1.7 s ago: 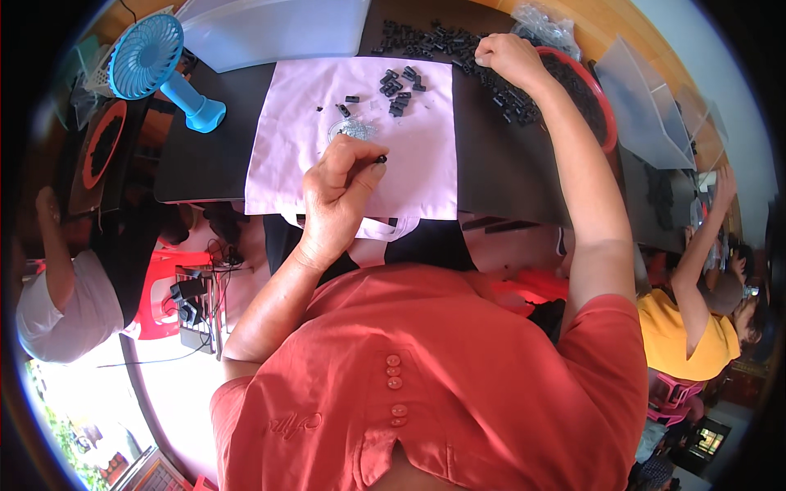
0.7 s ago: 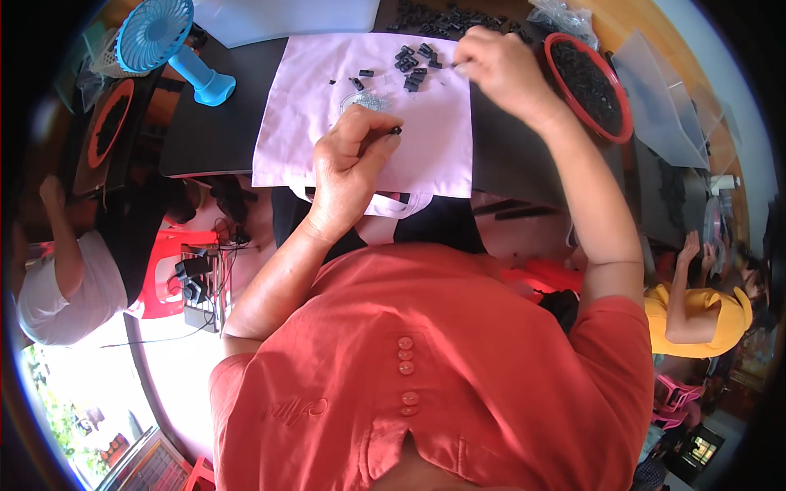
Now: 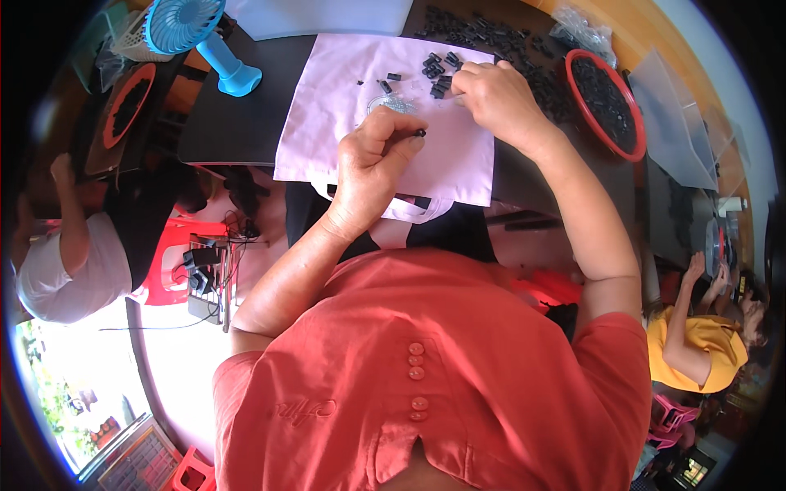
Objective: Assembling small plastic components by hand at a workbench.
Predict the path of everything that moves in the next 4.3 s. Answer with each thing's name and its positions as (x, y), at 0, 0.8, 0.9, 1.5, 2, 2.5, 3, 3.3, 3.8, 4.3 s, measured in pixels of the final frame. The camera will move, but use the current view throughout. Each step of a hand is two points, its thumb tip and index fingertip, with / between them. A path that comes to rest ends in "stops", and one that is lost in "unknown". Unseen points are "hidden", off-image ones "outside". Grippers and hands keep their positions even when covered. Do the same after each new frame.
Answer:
black plastic housing: (420, 133) (410, 116) (410, 114) (412, 116) (415, 120) (413, 119) (422, 111) (422, 76) (419, 14) hidden
left hand: (418, 145)/(420, 133) (407, 123)/(407, 118) (408, 121)/(407, 116) (406, 123)/(408, 116) (412, 127)/(413, 121) (409, 126)/(409, 123) (413, 117)/(419, 117) (427, 115)/(432, 119) (415, 18)/(416, 24) (402, 60)/(399, 51)
right hand: (465, 95)/(461, 94) (419, 105)/(412, 102) (419, 104)/(413, 102) (425, 110)/(419, 103) (434, 117)/(421, 106) (425, 131)/(416, 111) (426, 121)/(424, 99) (429, 122)/(433, 106) (452, 125)/(471, 95) (540, 139)/(547, 135)

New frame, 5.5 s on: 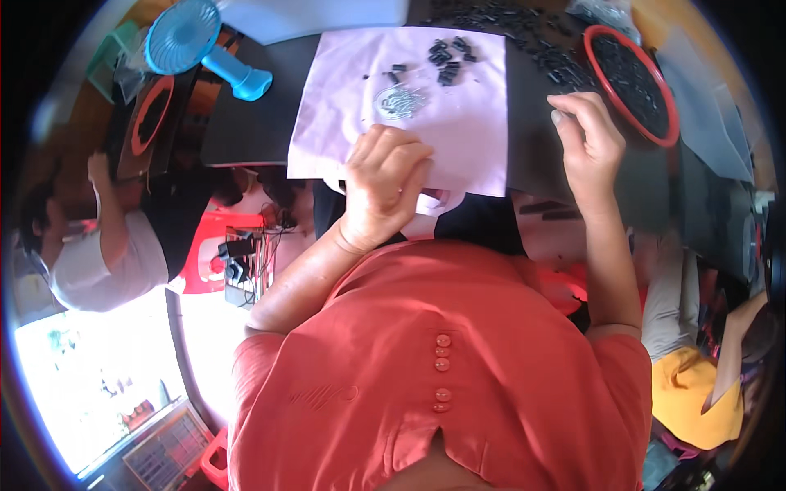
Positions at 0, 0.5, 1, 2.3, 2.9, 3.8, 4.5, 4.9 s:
left hand: (419, 160)/(427, 150) (427, 163)/(429, 152) (428, 164)/(429, 155) (436, 61)/(437, 57) (409, 54)/(409, 54) (358, 96)/(365, 85) (388, 110)/(395, 100) (432, 132)/(453, 128)
right hand: (559, 113)/(556, 102) (431, 63)/(421, 65) (434, 62)/(427, 63) (478, 86)/(478, 77) (490, 110)/(489, 108) (459, 169)/(467, 171) (473, 160)/(477, 155) (469, 149)/(473, 146)

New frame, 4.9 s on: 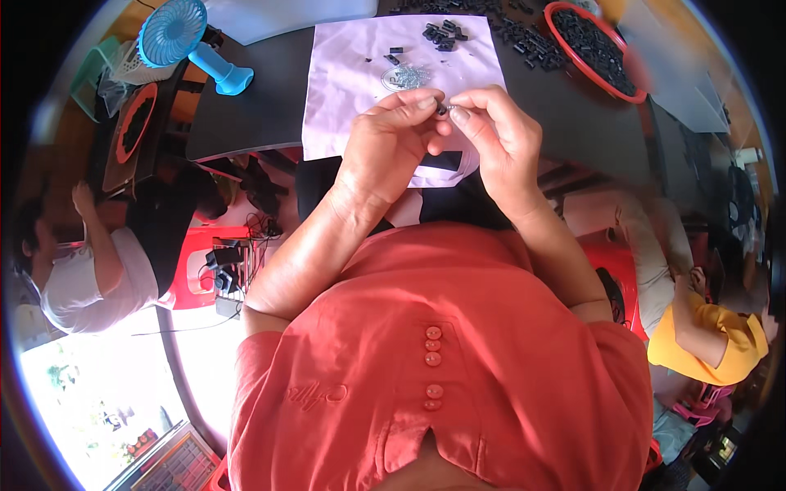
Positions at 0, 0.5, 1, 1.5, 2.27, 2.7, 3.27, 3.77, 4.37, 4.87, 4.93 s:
black plastic housing: (441, 109) (432, 122) hidden hidden (429, 152) (380, 97) (382, 100) (377, 98) (380, 86) (373, 84) (373, 85)
left hand: (422, 98)/(441, 95) (411, 108)/(429, 106) (405, 145)/(409, 139) (408, 164)/(409, 161) (417, 148)/(425, 151) (381, 103)/(379, 97) (384, 106)/(383, 100) (377, 105)/(380, 93) (379, 93)/(382, 81) (370, 90)/(375, 80) (372, 91)/(376, 82)
right hand: (458, 110)/(461, 107) (450, 124)/(457, 122) (424, 149)/(442, 144) (413, 164)/(425, 158) (442, 157)/(438, 146) (443, 151)/(442, 148) (448, 149)/(446, 144) (449, 152)/(446, 147) (447, 47)/(439, 41) (509, 14)/(499, 5) (532, 21)/(521, 11)

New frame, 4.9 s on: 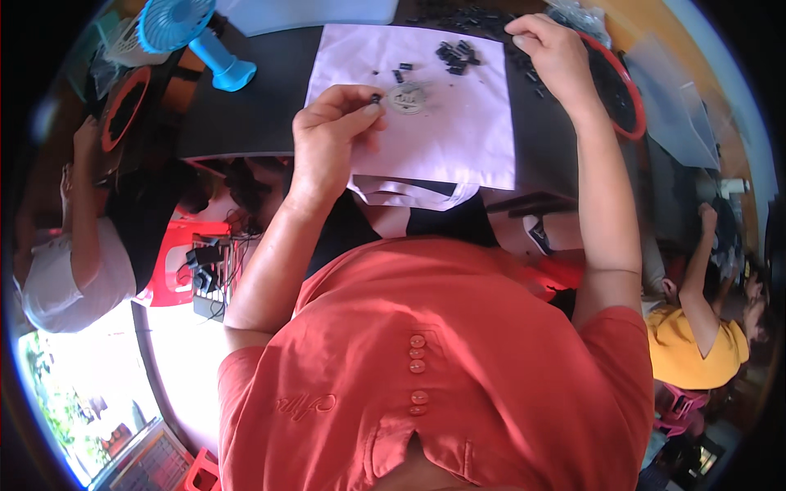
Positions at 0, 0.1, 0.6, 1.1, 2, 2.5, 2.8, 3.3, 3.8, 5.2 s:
black plastic housing: (376, 99) (376, 100) (382, 106) hidden hidden outside (410, 108) (401, 140) (403, 138) (401, 112)
left hand: (373, 106)/(377, 95) (374, 107)/(379, 97) (374, 117)/(379, 102) outside unknown
right hand: (521, 38)/(512, 28) (542, 47)/(533, 36) (615, 96)/(596, 83) (645, 281)/(599, 255) (679, 359)/(663, 350) (565, 101)/(564, 96) (541, 98)/(541, 96) (468, 136)/(459, 130) (521, 223)/(530, 215) (444, 118)/(441, 112)

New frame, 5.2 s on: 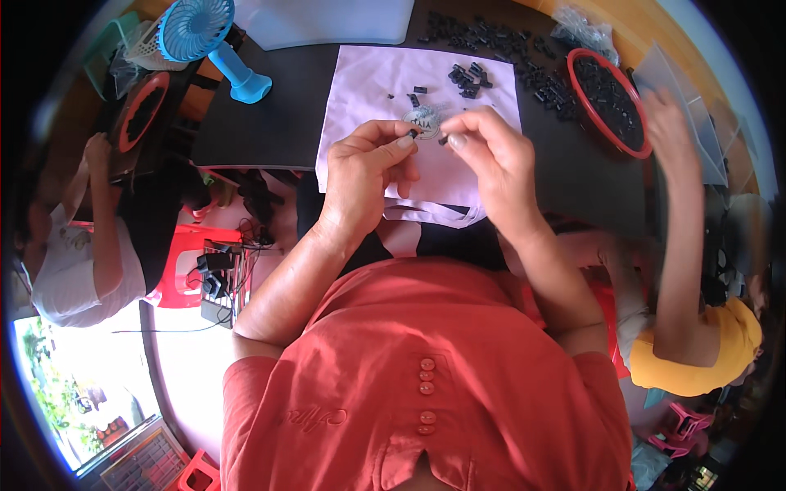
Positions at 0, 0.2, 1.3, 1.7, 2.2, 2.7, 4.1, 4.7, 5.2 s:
black plastic housing: (413, 133) (419, 135) (442, 140) (435, 138) (440, 134) (436, 126) (451, 122) hidden hidden
tiny black plastic insert: (442, 140) (435, 126) hidden hidden hidden hidden hidden hidden hidden
left hand: (406, 137)/(412, 133) (411, 139)/(419, 136) (437, 142)/(439, 142) (431, 145)/(434, 142) (434, 145)/(435, 137) (431, 133)/(434, 133) (444, 125)/(449, 126) outside (403, 118)/(399, 82)
right hand: (454, 139)/(452, 134) (449, 124)/(444, 115) (459, 137)/(447, 130) (458, 131)/(444, 123) (452, 128)/(444, 121) (440, 137)/(437, 117) (441, 124)/(448, 109) (462, 83)/(469, 44) outside

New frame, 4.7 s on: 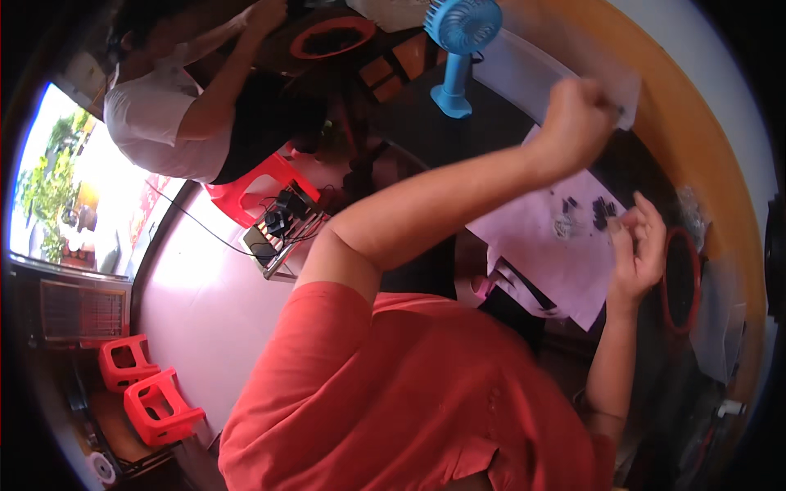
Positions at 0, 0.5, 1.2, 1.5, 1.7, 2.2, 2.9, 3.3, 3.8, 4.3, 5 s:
black plastic housing: (572, 203) (572, 203) (572, 203) (572, 203) (572, 203) (572, 203) (572, 203) (577, 193) (566, 221) (550, 202) (549, 210)
left hand: (608, 112)/(605, 115) (551, 212)/(564, 185) (506, 181)/(522, 172) (492, 153)/(503, 145) (494, 154)/(499, 148) (547, 172)/(549, 165) (534, 221)/(541, 218) (538, 214)/(543, 210) (553, 214)/(555, 214) (542, 205)/(546, 197) (544, 219)/(547, 207)
right hand: (611, 221)/(631, 201) (609, 482)/outside (562, 325)/(563, 272) (574, 214)/(571, 197) (577, 205)/(577, 193) (600, 192)/(600, 186) (583, 204)/(576, 199) (581, 200)/(579, 194) (562, 237)/(567, 236) (582, 231)/(579, 229) (582, 227)/(580, 224)

